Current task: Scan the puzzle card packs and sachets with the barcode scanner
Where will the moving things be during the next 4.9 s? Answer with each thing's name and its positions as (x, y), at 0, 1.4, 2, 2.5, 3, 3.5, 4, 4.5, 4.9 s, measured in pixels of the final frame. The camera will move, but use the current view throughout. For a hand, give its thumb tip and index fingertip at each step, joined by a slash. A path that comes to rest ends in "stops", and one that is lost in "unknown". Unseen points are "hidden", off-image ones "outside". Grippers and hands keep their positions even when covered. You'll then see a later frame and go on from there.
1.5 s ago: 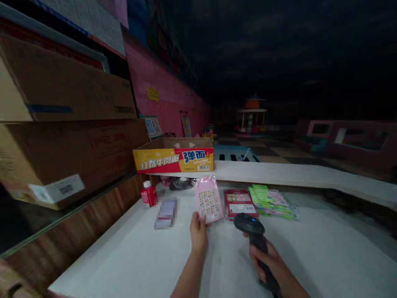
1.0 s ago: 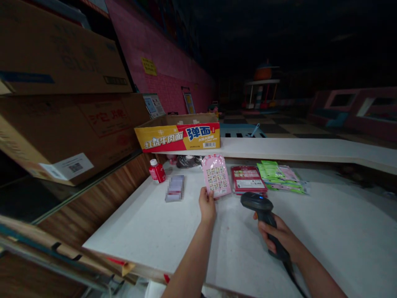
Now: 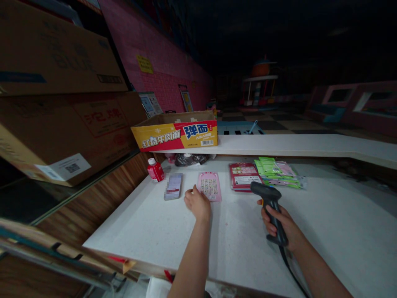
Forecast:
black barcode scanner: (271, 205) (281, 200) (280, 199) (277, 199) (265, 205) (268, 206) (272, 202) stops
pink puzzle card pack: (210, 186) (196, 181) (196, 181) (196, 181) (196, 181) (196, 181) (196, 181) hidden hidden
red puzzle card pack: (244, 175) (247, 174) (239, 176) (223, 174) (219, 172) (220, 171) (219, 172) (199, 180) (202, 183)
left hand: (200, 193)/(196, 185) (239, 177)/(231, 175) (234, 180)/(227, 181) (219, 187)/(215, 184) (216, 185)/(213, 182) (216, 186)/(214, 183) (216, 186)/(213, 182) (192, 185)/(190, 182) (195, 188)/(196, 181)
right hand: (265, 206)/(259, 204) (275, 194)/(272, 194) (273, 195)/(271, 194) (270, 196)/(267, 195) (258, 211)/(256, 205) (259, 211)/(257, 207) (265, 202)/(261, 200) stops

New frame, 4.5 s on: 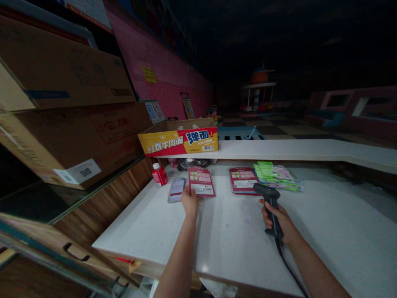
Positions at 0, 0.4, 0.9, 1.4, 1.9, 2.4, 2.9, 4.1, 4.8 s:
black barcode scanner: (270, 204) (270, 204) (271, 205) (270, 204) (279, 200) (277, 200) (275, 202) (269, 205) (270, 206)
red puzzle card pack: (244, 180) (244, 180) (244, 180) (244, 180) (244, 178) (239, 179) (227, 176) (221, 172) (205, 185)
left hand: (194, 188)/(193, 185) (198, 191)/(198, 184) (216, 199)/(215, 194) (211, 197)/(212, 189) (237, 182)/(230, 181) (232, 185)/(224, 186) (222, 191)/(218, 187) (216, 188)/(214, 185) (198, 191)/(195, 186)
right hand: (264, 202)/(261, 203) (264, 202)/(260, 202) (264, 203)/(261, 202) (263, 202)/(261, 201) (271, 196)/(271, 197) (270, 196)/(270, 198) (267, 199)/(266, 198) (261, 206)/(259, 203) (263, 205)/(261, 203)

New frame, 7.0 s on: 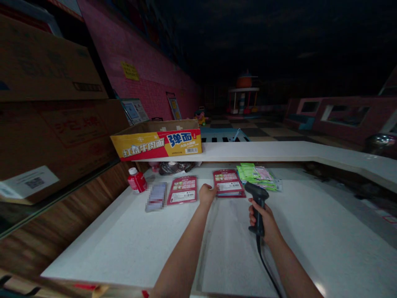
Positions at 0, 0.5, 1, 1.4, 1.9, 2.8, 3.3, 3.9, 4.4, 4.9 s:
black barcode scanner: (258, 204) (257, 205) (256, 204) (257, 206) (253, 206) (250, 211) stops
red puzzle card pack: (228, 182) (227, 182) (225, 182) (220, 185) (206, 181) (205, 180) (189, 186) (188, 192) (183, 191) (182, 190)
left hand: (217, 187)/(212, 189) (215, 191)/(214, 191) (216, 190)/(213, 193) (214, 193)/(208, 193) (202, 196)/(199, 196) (201, 195)/(199, 195) (181, 196)/(182, 195) (191, 200)/(193, 196) (189, 203)/(194, 199) (189, 202)/(194, 199)
right hand: (251, 201)/(251, 201) (251, 200)/(251, 201) (250, 200)/(250, 203) (250, 201)/(251, 203) (246, 206)/(245, 204) (242, 213)/(241, 210) (243, 211)/(243, 209) stops

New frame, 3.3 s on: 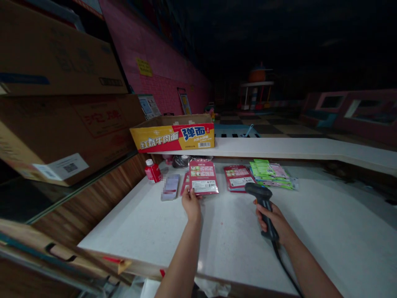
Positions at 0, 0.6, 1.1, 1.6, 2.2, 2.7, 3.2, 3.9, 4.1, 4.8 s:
black barcode scanner: (264, 205) (264, 205) (263, 205) (264, 205) (271, 200) (270, 201) (268, 203) (264, 206) (264, 206) (272, 203)
red puzzle card pack: (203, 177) (201, 183) (196, 181) (195, 181) stops
red puzzle card pack: (239, 177) (239, 177) (239, 177) (239, 177) (241, 175) (236, 176) (224, 173) (219, 173) (219, 173) (207, 178)
left hand: (194, 187)/(194, 186) (203, 191)/(205, 188) (201, 194)/(206, 191) (201, 193)/(205, 191) (234, 182)/(224, 180) (230, 184)/(223, 186) (216, 189)/(213, 188) (214, 190)/(210, 190) (214, 190)/(210, 189) (197, 188)/(197, 188)
right hand: (256, 204)/(255, 203) (256, 205)/(255, 204) (256, 205)/(255, 203) (257, 203)/(256, 202) (263, 195)/(265, 199) (263, 195)/(264, 199) (260, 199)/(260, 199) (256, 209)/(255, 206) (257, 208)/(255, 205) (264, 200)/(263, 200)

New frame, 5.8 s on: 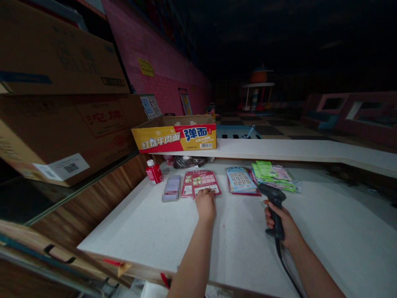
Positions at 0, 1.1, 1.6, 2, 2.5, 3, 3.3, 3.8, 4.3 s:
black barcode scanner: (275, 206) (274, 206) (273, 204) (273, 204) (272, 205) (265, 210) (265, 211) (269, 209) (269, 209)
red puzzle card pack: (205, 183) (196, 183) stops
blue puzzle card pack: (240, 180) (240, 180) (242, 177) (237, 179) (226, 173) (222, 174) (221, 174) (220, 173) (204, 183)
left hand: (212, 195)/(216, 192) (215, 195)/(218, 190) (239, 185)/(228, 182) (230, 186)/(223, 186) (223, 190)/(218, 191) (219, 190)/(215, 191) (219, 190)/(215, 191) (218, 189)/(215, 189) (195, 191)/(196, 189)
right hand: (267, 203)/(265, 203) (267, 201)/(266, 202) (267, 199)/(266, 202) (267, 199)/(266, 202) (265, 202)/(263, 202) (258, 211)/(256, 209) (258, 212)/(257, 210) (261, 207)/(259, 205) (261, 205)/(259, 205)

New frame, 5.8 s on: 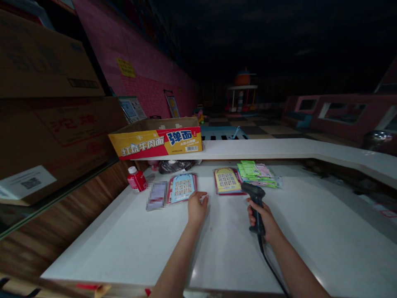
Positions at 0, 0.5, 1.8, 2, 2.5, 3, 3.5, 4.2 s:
black barcode scanner: (256, 204) (257, 203) (250, 209) (249, 211) (250, 210) (253, 207) stops
yellow puzzle card pack: (227, 180) (227, 180) (207, 177) (207, 177) (208, 177) (203, 179) (187, 188) (185, 188)
left hand: (206, 196)/(207, 194) (223, 186)/(212, 184) (204, 193)/(203, 191) (203, 194)/(204, 191) (204, 194)/(203, 191) (199, 194)/(199, 189) (178, 197)/(178, 193) (198, 198)/(193, 196)
right hand: (248, 200)/(249, 201) (250, 198)/(250, 200) (243, 212)/(241, 206) (243, 213)/(241, 210) (243, 212)/(242, 210) (246, 206)/(245, 205) stops

